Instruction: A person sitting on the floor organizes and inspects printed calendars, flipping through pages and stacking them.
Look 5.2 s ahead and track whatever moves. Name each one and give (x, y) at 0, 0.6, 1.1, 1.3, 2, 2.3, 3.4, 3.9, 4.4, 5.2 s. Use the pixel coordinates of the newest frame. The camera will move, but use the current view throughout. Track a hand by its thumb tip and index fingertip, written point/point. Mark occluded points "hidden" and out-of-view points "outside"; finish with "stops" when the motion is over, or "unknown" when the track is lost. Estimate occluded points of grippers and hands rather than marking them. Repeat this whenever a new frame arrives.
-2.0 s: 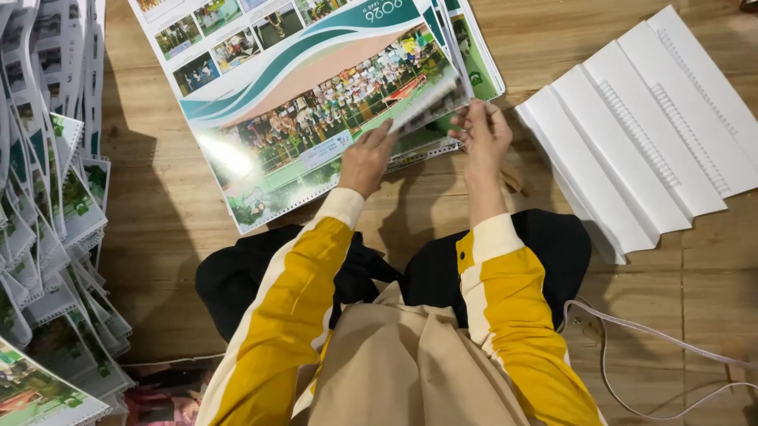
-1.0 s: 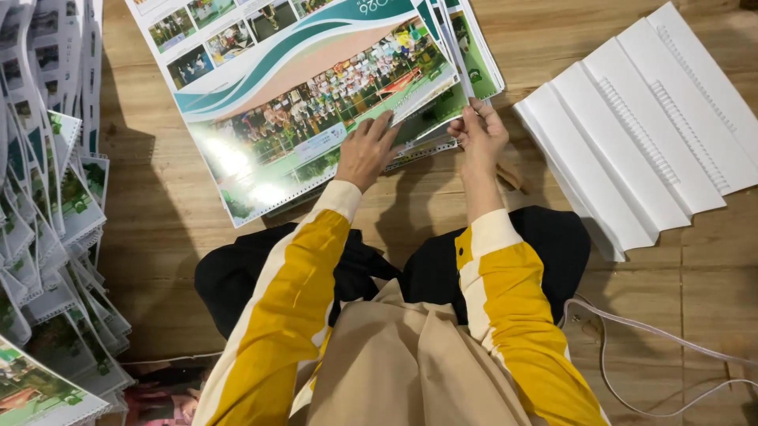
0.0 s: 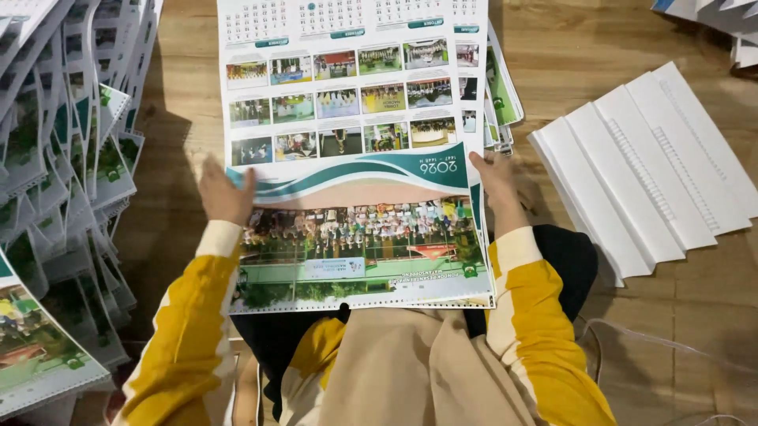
2026 photo calendar sheet set: (352, 124) (350, 118) (342, 12) (343, 28) (363, 39) (358, 43) (350, 66) (361, 78) stops
white wire binding coil: (641, 170) (641, 170) (641, 170) (641, 170) (641, 170) (641, 170) (676, 162) (597, 113) (434, 173) (434, 165)
left hand: (257, 177)/(220, 160) (255, 154)/(243, 147) outside (165, 7)/outside (248, 88)/(217, 73) (248, 112)/(237, 100) (282, 148)/(245, 131) (404, 167)/(404, 151) (415, 179)/(416, 182) (424, 171)/(420, 165)
right hand: (464, 149)/(478, 154) (464, 128)/(477, 121) outside outside (491, 63)/(522, 46) (504, 87)/(512, 74) (610, 164)/(633, 155) (588, 95)/(580, 97) (461, 165)/(451, 164) (432, 171)/(429, 153)

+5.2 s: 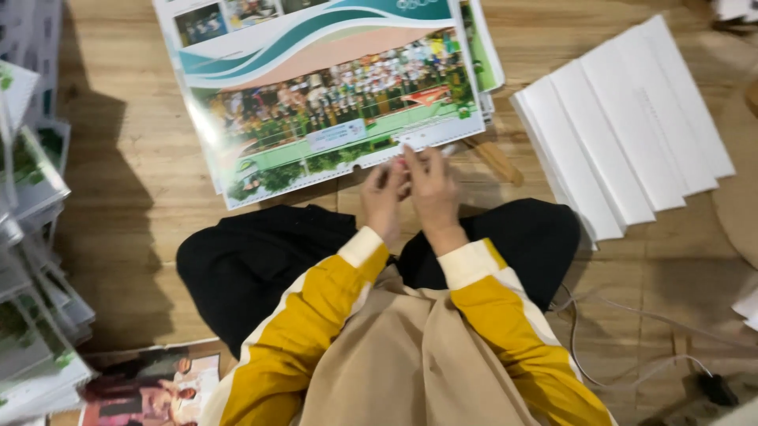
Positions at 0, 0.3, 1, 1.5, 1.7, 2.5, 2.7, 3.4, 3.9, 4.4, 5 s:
white wire binding coil: (415, 160) (407, 169) (433, 149) (428, 149) (429, 149) (427, 150) (428, 150) (425, 149) (432, 143) (438, 146) (436, 147)
white wire binding coil: (659, 136) (659, 136) (659, 136) (659, 136) (659, 136) (659, 136) (659, 136) (659, 136) (659, 136) (657, 146) (416, 148)
left hand: (403, 164)/(398, 156) (383, 172)/(383, 163) (391, 158)/(395, 162) (391, 153)/(391, 163) (390, 153)/(392, 164) (390, 155)/(381, 165) (389, 160)/(382, 167) (381, 155)/(369, 165) (385, 151)/(376, 167) (387, 153)/(369, 167) (402, 159)/(396, 141)
right hand: (412, 165)/(407, 145) (444, 170)/(459, 173) (451, 136)/(446, 145) (446, 130)/(442, 142) (446, 130)/(444, 144) (455, 134)/(452, 142) (453, 134)/(455, 141) (468, 130)/(469, 137) (591, 105)/(594, 107) (636, 153)/(660, 156) (435, 147)/(431, 140)

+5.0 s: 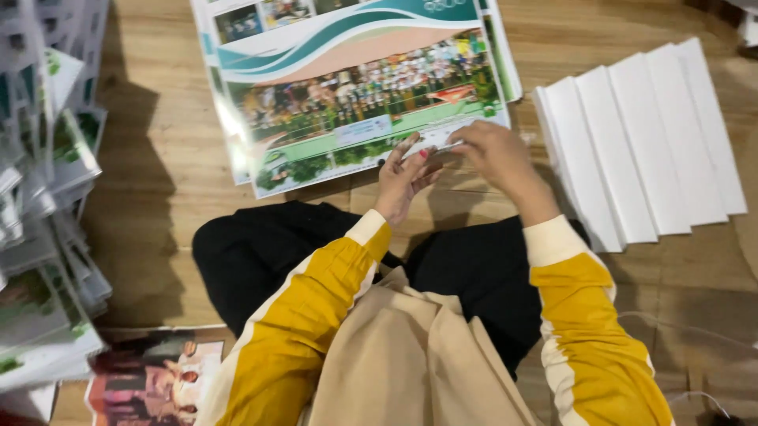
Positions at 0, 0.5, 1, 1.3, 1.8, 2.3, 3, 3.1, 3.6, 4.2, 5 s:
2026 photo calendar sheet set: (355, 65) (355, 65) (359, 80) (357, 82) (352, 83) (351, 83) (351, 82) (353, 81) (352, 84) (350, 86) (335, 85)
white wire binding coil: (456, 151) (455, 151) (456, 152) (454, 153) (452, 152) (453, 152) (453, 151) (455, 150) (454, 152) (453, 153) (432, 181)
white wire binding coil: (438, 147) (353, 194) (333, 189) (333, 186) (334, 186) (327, 182) (330, 184) (331, 183) (329, 184) (329, 185) (294, 207)
left hand: (424, 156)/(419, 141) (337, 198)/(335, 194) (312, 194)/(312, 193) (307, 190)/(308, 192) (298, 184)/(300, 193) (298, 184)/(304, 191) (299, 183)/(307, 192) (300, 183)/(306, 192) (307, 184)/(305, 190) (293, 186)/(297, 194) (347, 175)/(336, 192)
right hand: (457, 147)/(453, 140) (404, 188)/(418, 188) (374, 175)/(371, 179) (366, 169)/(377, 175) (365, 175)/(373, 184) (366, 168)/(369, 173) (363, 167)/(366, 178) (365, 167)/(371, 175) (368, 164)/(377, 173) (376, 162)/(381, 170) (461, 158)/(465, 165)

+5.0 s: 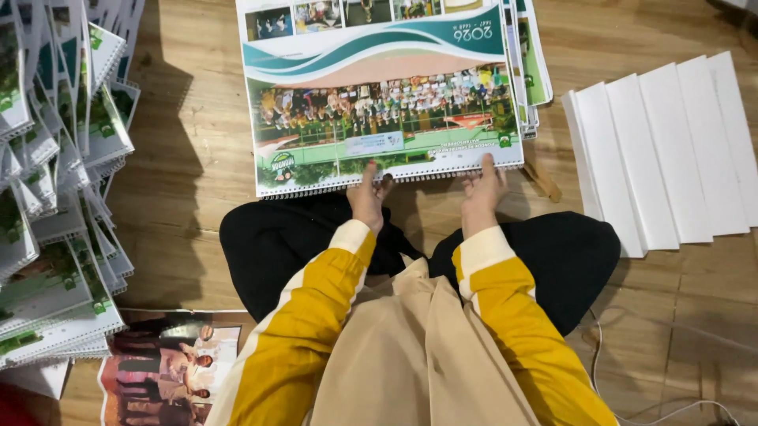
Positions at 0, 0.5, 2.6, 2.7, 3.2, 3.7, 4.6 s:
2026 photo calendar sheet set: (379, 65) (350, 63) hidden (28, 328) hidden hidden hidden
white wire binding coil: (456, 173) (396, 201) hidden hidden hidden hidden hidden
white wire binding coil: (320, 191) (243, 170) hidden hidden hidden hidden hidden
left hand: (373, 162)/(358, 181) (327, 170)/(298, 171) (156, 66)/outside (208, 76)/outside (436, 135)/(464, 105) (436, 135)/(483, 113) (444, 153)/(445, 112)
right hand: (486, 152)/(489, 159) (463, 184)/(466, 176) (520, 143)/(517, 138) (523, 142)/(516, 137) (534, 141)/(533, 127) (531, 133)/(539, 131) (523, 118)/(525, 108)

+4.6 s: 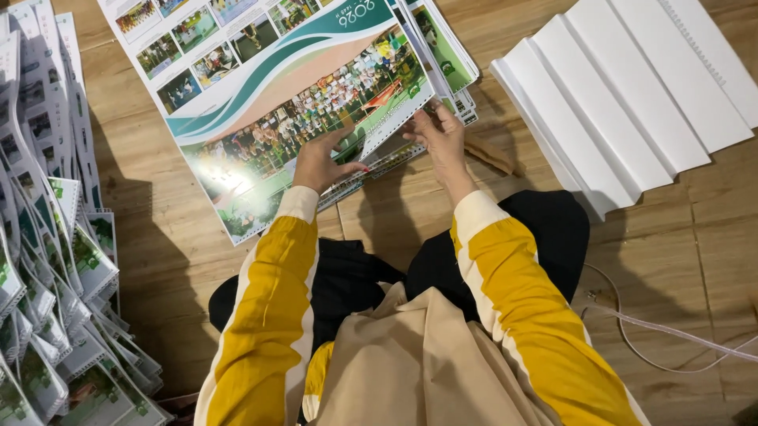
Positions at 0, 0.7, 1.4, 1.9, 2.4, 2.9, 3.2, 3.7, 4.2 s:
2026 photo calendar sheet set: (272, 83) (271, 83) (270, 80) (264, 77) (274, 76) (230, 75) (237, 69) (278, 73) (225, 66)
left hand: (366, 169)/(352, 128) (361, 159)/(350, 133) (371, 158)/(366, 139) (339, 153)/(359, 122) (371, 164)/(376, 137) (248, 125)/(250, 121) (240, 121)/(214, 95) (376, 156)/(376, 131) (220, 112)/(206, 99)
right hand: (418, 110)/(422, 97) (423, 107)/(423, 102) (429, 114)/(421, 114) (439, 119)/(445, 112) (447, 109)/(449, 105) (441, 117)/(444, 107) (438, 113)/(443, 105) (434, 103)/(431, 96) (434, 119)/(443, 112)

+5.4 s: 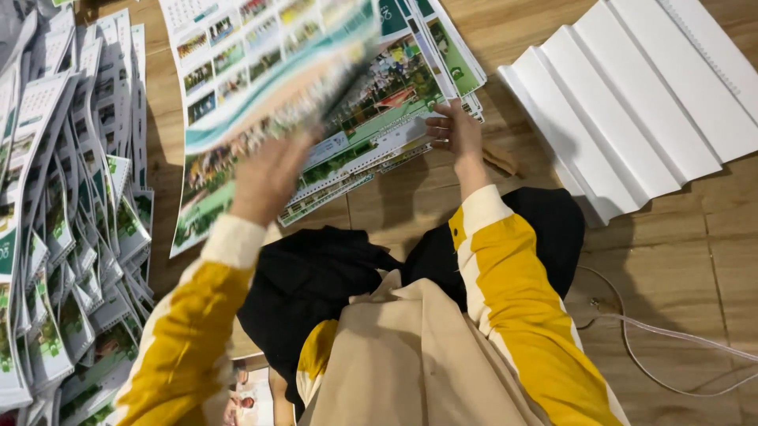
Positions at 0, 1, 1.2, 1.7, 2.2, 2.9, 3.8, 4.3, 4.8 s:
2026 photo calendar sheet set: (272, 83) (302, 132) (258, 73) (251, 50) (276, 58) (318, 75) (286, 49) (286, 60) (286, 60)
white wire binding coil: (699, 45) (699, 45) (699, 45) (699, 45) (699, 45) (699, 45) (680, 34) (534, 58) (313, 164)
left hand: (301, 155)/(317, 138) (198, 217)/(186, 206) (136, 164)/(117, 159) (156, 128)/(113, 124) (199, 151)/(177, 146) (258, 173)/(237, 173) (262, 168)/(231, 166) (375, 132)/(388, 115) (305, 150)/(310, 145)
right hand: (458, 101)/(437, 109) (393, 130)/(400, 127) (352, 33)/(361, 37) (369, 26)/(377, 15) (409, 79)/(436, 62) (435, 84)/(443, 64) (676, 85)/(716, 63) (525, 57)/(525, 54) (665, 142)/(685, 166)

